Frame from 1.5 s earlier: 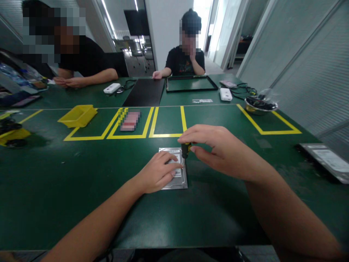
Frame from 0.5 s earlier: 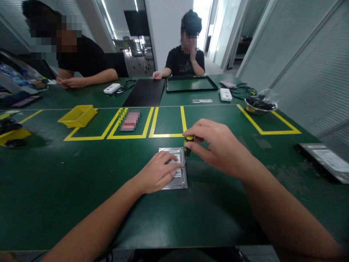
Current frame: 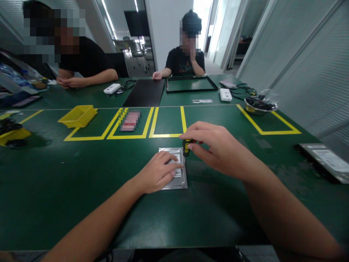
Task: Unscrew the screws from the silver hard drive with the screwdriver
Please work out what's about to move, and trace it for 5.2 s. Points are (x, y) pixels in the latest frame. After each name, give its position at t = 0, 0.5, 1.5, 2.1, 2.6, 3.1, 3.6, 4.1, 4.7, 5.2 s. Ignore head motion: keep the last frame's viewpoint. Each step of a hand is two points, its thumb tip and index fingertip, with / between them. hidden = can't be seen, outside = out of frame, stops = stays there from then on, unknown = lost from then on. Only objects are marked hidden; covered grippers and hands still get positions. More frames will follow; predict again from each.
black and yellow screwdriver: (186, 150) (186, 150) (197, 148) (207, 153) (212, 157) (212, 155) (206, 153) (213, 153) (213, 157) (213, 157)
silver hard drive: (174, 168) (174, 168) (174, 168) (173, 169) (174, 165) (175, 163) (175, 162) (175, 162) (172, 156) (172, 160)
left hand: (174, 172)/(183, 167) (174, 173)/(184, 168) (174, 174)/(181, 170) (172, 196)/(181, 171) (173, 188)/(181, 167) (174, 185)/(182, 165) (174, 185)/(182, 164) (174, 184)/(182, 164) (173, 184)/(184, 169) (169, 185)/(180, 164)
right hand: (193, 144)/(180, 140) (191, 145)/(180, 141) (202, 152)/(191, 146) (213, 161)/(209, 163) (214, 164)/(216, 164) (215, 164)/(218, 162) (209, 166)/(209, 163) (215, 161)/(217, 157) (172, 171)/(172, 175) (168, 184)/(172, 180)

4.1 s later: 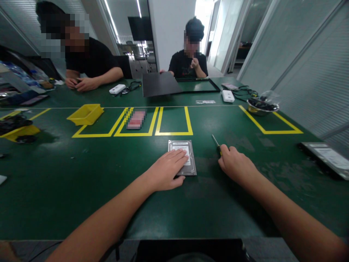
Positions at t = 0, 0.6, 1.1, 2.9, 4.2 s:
right hand: (222, 156)/(223, 153) (183, 163)/(182, 167) (179, 176)/(181, 172) (182, 177)/(178, 171) (181, 177)/(177, 170)

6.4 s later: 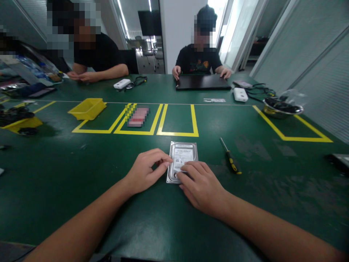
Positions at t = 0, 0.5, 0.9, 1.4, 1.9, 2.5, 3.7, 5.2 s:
tiny screw: (171, 162) (169, 166) (168, 170) (168, 172) (168, 174) (168, 177) hidden hidden
left hand: (168, 163)/(172, 164) (168, 166)/(169, 168) (168, 170)/(170, 172) (167, 172)/(167, 174) (168, 173)/(167, 176) (167, 177)/(168, 179) stops

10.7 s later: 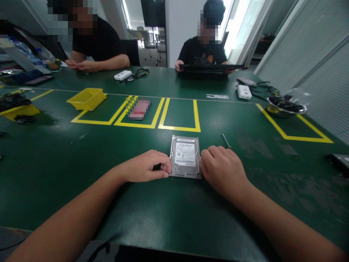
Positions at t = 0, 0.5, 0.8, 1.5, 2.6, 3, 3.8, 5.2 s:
black and yellow screwdriver: (227, 144) (224, 139) (225, 140) (225, 139) (181, 151) (178, 156) (173, 160) (173, 157)
right hand: (204, 159)/(206, 163) (226, 154)/(227, 150) (229, 156)/(228, 151) (229, 140)/(232, 137) (188, 138)/(191, 142) (181, 150)/(186, 152) (179, 152)/(186, 157) (179, 152)/(181, 155)

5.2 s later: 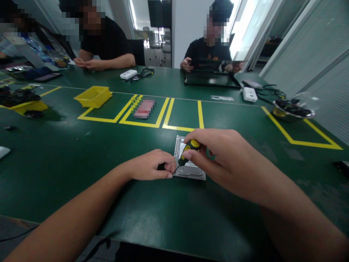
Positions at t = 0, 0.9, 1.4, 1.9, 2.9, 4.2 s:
right hand: (189, 152)/(190, 155) (184, 153)/(184, 150) (183, 152)/(183, 149) (184, 151)/(181, 147) stops

